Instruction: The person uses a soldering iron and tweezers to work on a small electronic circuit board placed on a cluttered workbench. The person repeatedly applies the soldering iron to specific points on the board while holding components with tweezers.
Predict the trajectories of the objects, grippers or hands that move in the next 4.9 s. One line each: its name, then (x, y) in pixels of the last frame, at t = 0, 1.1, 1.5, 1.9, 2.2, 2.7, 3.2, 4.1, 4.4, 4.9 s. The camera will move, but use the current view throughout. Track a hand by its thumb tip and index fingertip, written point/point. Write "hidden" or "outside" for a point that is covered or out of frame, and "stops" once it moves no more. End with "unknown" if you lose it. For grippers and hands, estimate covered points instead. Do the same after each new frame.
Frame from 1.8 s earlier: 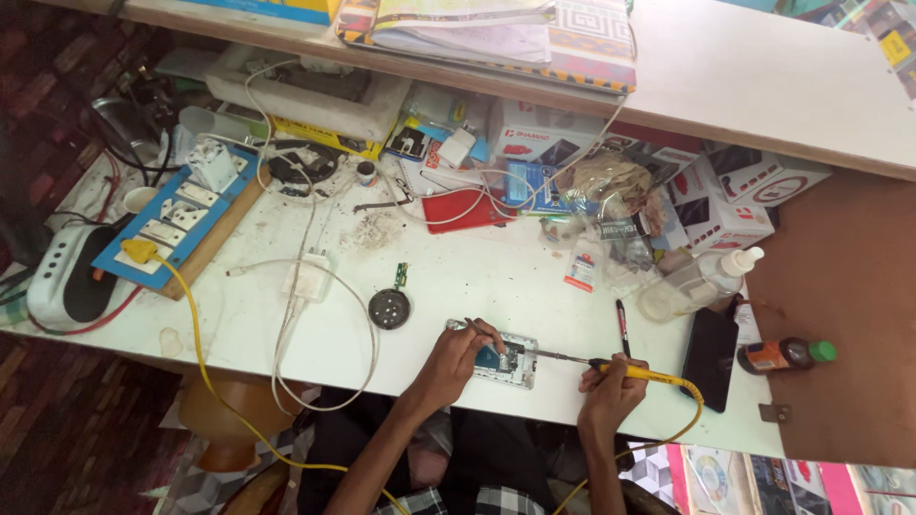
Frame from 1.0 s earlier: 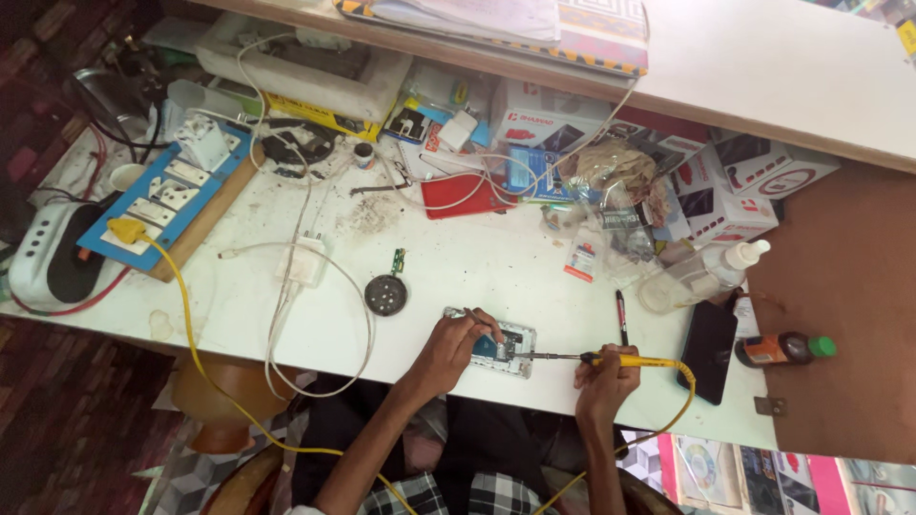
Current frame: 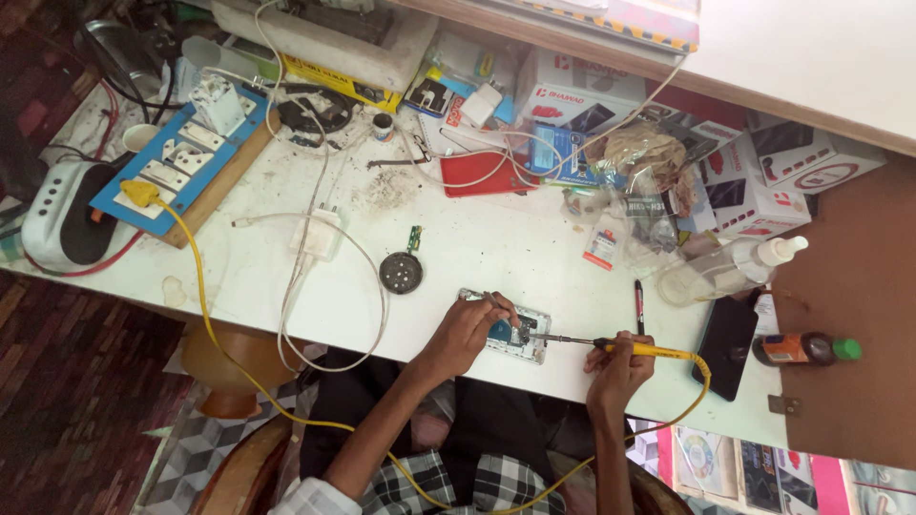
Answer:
right hand: (626, 331)/(621, 341) (635, 332)/(629, 340) (639, 336)/(632, 345) (640, 337)/(634, 344) (632, 333)/(629, 343) (635, 336)/(630, 344) (637, 337)/(632, 346) (645, 332)/(633, 342) (646, 335)/(638, 340) (635, 332)/(627, 339)

